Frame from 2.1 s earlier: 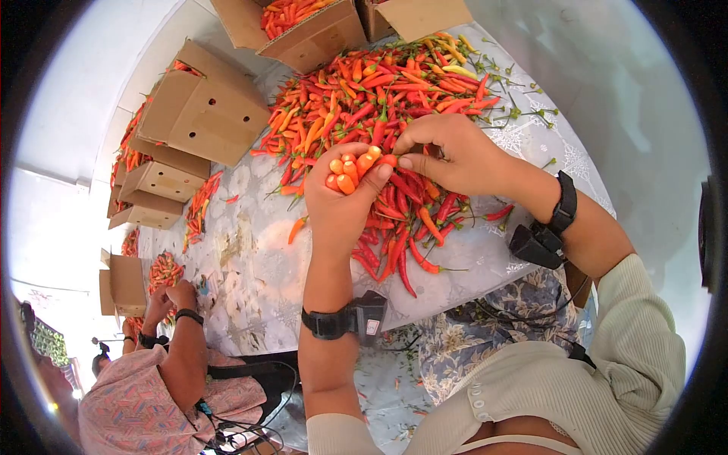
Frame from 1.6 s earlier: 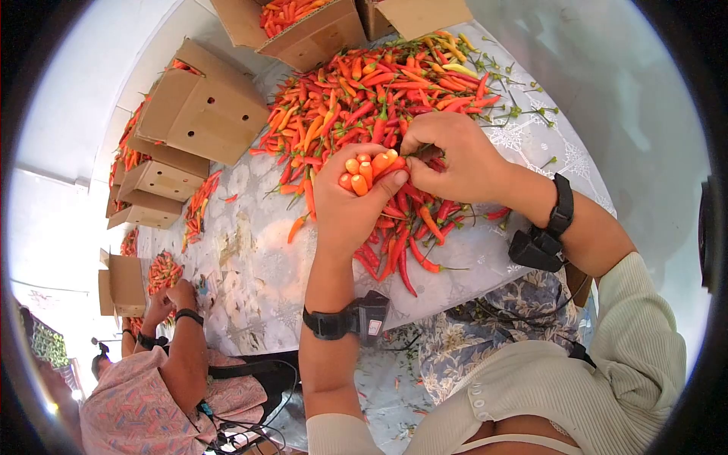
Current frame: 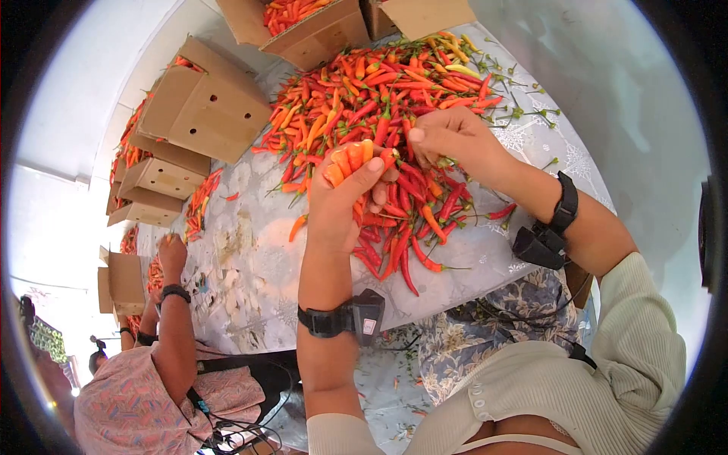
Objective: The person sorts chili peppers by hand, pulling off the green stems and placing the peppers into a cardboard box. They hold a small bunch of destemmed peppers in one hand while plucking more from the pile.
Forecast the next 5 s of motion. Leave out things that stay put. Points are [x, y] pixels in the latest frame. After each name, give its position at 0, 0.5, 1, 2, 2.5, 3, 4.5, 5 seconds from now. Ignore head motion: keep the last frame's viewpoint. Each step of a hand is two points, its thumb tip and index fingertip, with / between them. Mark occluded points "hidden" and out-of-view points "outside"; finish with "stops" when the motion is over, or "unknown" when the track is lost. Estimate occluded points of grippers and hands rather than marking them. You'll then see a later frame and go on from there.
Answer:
bunch of orange-red chili peppers: [350, 163] [358, 165] [363, 167] [362, 165] [319, 159] [304, 163] [363, 170] [363, 169]
left hand: [375, 158]/[378, 151] [386, 167]/[387, 155] [393, 170]/[388, 153] [389, 168]/[386, 154] [349, 152]/[333, 138] [330, 144]/[327, 144] [400, 175]/[392, 160] [399, 173]/[394, 164]
right hand: [412, 144]/[427, 154] [403, 172]/[414, 160] [407, 160]/[418, 156] [408, 154]/[410, 147] [407, 183]/[422, 171] [406, 187]/[398, 172] [403, 153]/[408, 152] [409, 160]/[415, 156]

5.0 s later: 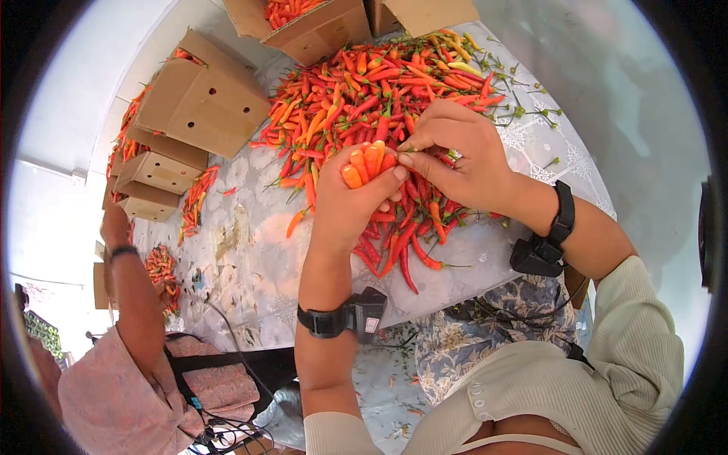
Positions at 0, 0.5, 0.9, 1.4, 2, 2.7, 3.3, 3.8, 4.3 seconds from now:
bunch of orange-red chili peppers: [364, 164] [363, 164] [362, 164] [365, 165] [349, 162] [295, 158] [346, 158] [347, 162] [290, 158]
red-orange chili pepper: [389, 162] [388, 162] [385, 159] [404, 163] [386, 153] hidden hidden hidden hidden
red-orange chili pepper: hidden hidden hidden hidden hidden [365, 197] [384, 138] [374, 142] [304, 134]
left hand: [401, 169]/[396, 159] [400, 171]/[394, 159] [400, 167]/[390, 157] [404, 171]/[391, 157] [383, 163]/[377, 143] [326, 141]/[321, 135] [385, 155]/[366, 137] [387, 167]/[366, 137] [323, 141]/[307, 135]
right hand: [412, 156]/[418, 151] [421, 166]/[418, 162] [408, 151]/[420, 151] [407, 139]/[419, 152] [427, 108]/[431, 114] [396, 209]/[387, 199] [402, 175]/[403, 161] [405, 180]/[394, 152] [403, 232]/[382, 223]

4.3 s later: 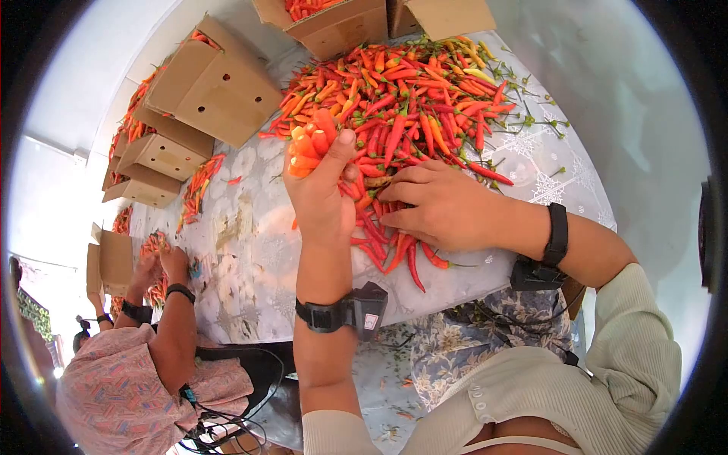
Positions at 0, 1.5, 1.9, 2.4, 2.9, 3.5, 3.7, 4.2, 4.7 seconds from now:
bunch of orange-red chili peppers: [309, 146] [368, 151] [388, 158] [390, 161] [387, 159] [340, 146] [356, 147] [354, 144] [383, 154]
red-orange chili pepper: [325, 123] [396, 141] hidden hidden hidden hidden hidden hidden hidden
red-orange chili pepper: hidden [414, 144] [423, 153] [423, 156] [422, 153] hidden hidden hidden hidden
orange chili pepper: hidden hidden hidden hidden hidden [428, 134] [428, 134] [428, 132] [417, 152]
left hand: [344, 131]/[328, 124] [408, 159]/[399, 136] [425, 168]/[416, 153] [427, 169]/[419, 156] [424, 170]/[415, 156] [384, 148]/[368, 130] [399, 153]/[385, 136] [389, 143]/[379, 129] [414, 160]/[404, 140]
right hand: [414, 229]/[394, 218] [432, 121]/[428, 131] [427, 133]/[426, 138] [432, 141]/[444, 141] [437, 122]/[443, 128] [449, 111]/[449, 102] [442, 130]/[443, 118] [435, 117]/[432, 109] [423, 139]/[423, 138]

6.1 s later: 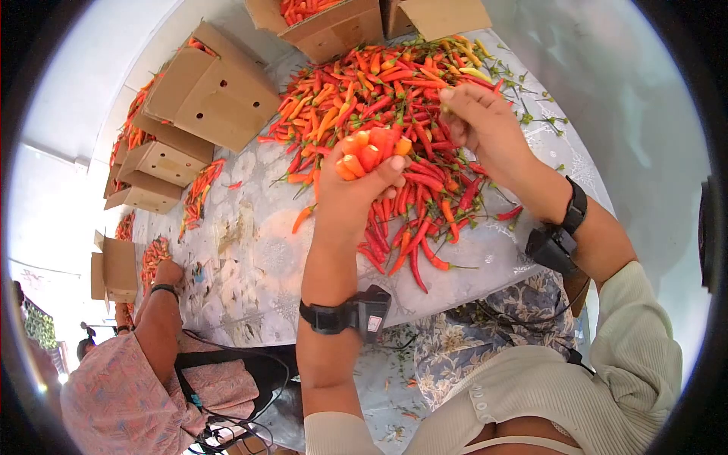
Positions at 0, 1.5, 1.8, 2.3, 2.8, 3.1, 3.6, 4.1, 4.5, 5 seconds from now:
bunch of orange-red chili peppers: [367, 151] [311, 146] [317, 142] [372, 150] [372, 151] [376, 153] [380, 154] [379, 150] [374, 148] [320, 138]
orange chili pepper: [402, 148] [335, 127] [339, 127] [401, 142] [399, 144] [403, 145] [406, 147] [404, 145] [400, 142] hidden
orange chili pepper: hidden hidden [382, 187] [411, 147] [409, 150] [412, 153] [415, 154] [413, 152] [409, 149] hidden
left hand: [399, 159]/[387, 142] [348, 136]/[324, 128] [352, 138]/[331, 130] [410, 157]/[393, 138] [411, 162]/[388, 133] [414, 165]/[391, 135] [415, 165]/[398, 141] [413, 163]/[396, 141] [408, 160]/[391, 138] [350, 126]/[320, 115]
right hand: [446, 96]/[447, 110] [397, 194]/[389, 184] [401, 173]/[402, 159] [426, 128]/[436, 121] [415, 135]/[419, 137] [418, 131]/[420, 140] [420, 129]/[424, 142] [421, 124]/[421, 134] [443, 106]/[445, 97] [436, 144]/[434, 128]

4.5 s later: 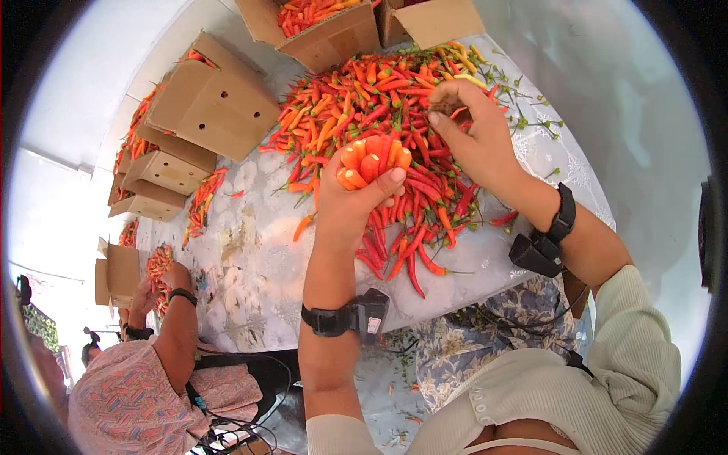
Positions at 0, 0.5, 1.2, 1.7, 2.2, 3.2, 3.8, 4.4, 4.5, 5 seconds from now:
bunch of orange-red chili peppers: [370, 159] [318, 150] outside hidden hidden hidden hidden hidden hidden hidden
red chili pepper: hidden hidden hidden hidden [397, 148] [395, 151] [402, 156] [401, 173] [402, 173] [359, 155]
left hand: [402, 170]/[386, 149] [345, 138]/[317, 128] outside [287, 2]/outside [328, 145]/[323, 144] [396, 170]/[383, 155] [406, 169]/[391, 149] [410, 175]/[404, 164] [412, 176]/[406, 164] [363, 150]/[366, 150]
right hand: [436, 116]/[438, 106] [429, 153]/[427, 138] [426, 165]/[423, 152] [429, 167]/[426, 159] [440, 108]/[444, 98] [427, 145]/[426, 133] [415, 143]/[416, 138] [413, 151]/[420, 158] [415, 150]/[422, 161] [454, 103]/[450, 97]

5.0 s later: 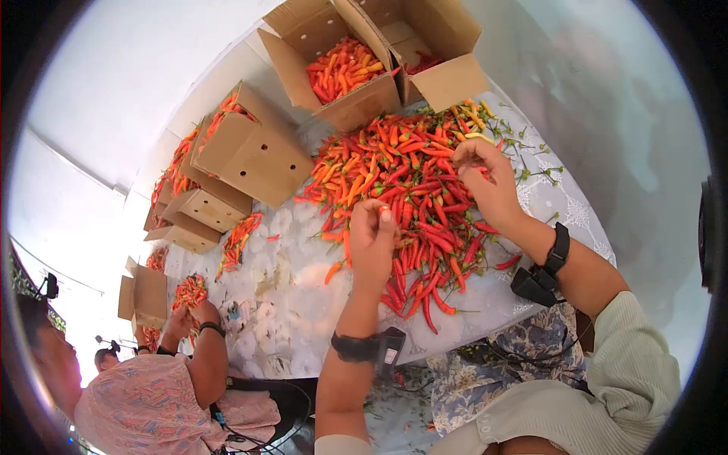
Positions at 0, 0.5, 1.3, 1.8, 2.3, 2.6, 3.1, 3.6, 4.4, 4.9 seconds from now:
red chili pepper: [383, 213] [381, 221] [377, 234] [374, 219] hidden hidden hidden hidden hidden hidden
red chili pepper: hidden hidden hidden hidden hidden hidden hidden hidden [460, 251] [415, 229]
left hand: [386, 209]/[388, 208] [369, 204]/[386, 212] [364, 207]/[380, 212] [384, 214]/[378, 207] [399, 220]/[391, 210] [417, 226]/[408, 214] [423, 230]/[422, 222] [421, 231]/[421, 221] [390, 214]/[395, 211] [409, 219]/[414, 215]
right hand: [458, 167]/[456, 163] [428, 224]/[439, 217] [438, 192]/[444, 185] [425, 221]/[425, 213] [426, 208]/[424, 204] [423, 220]/[424, 216] [426, 221]/[432, 222] [428, 210]/[433, 220] [469, 260]/[462, 249] [426, 218]/[427, 211]

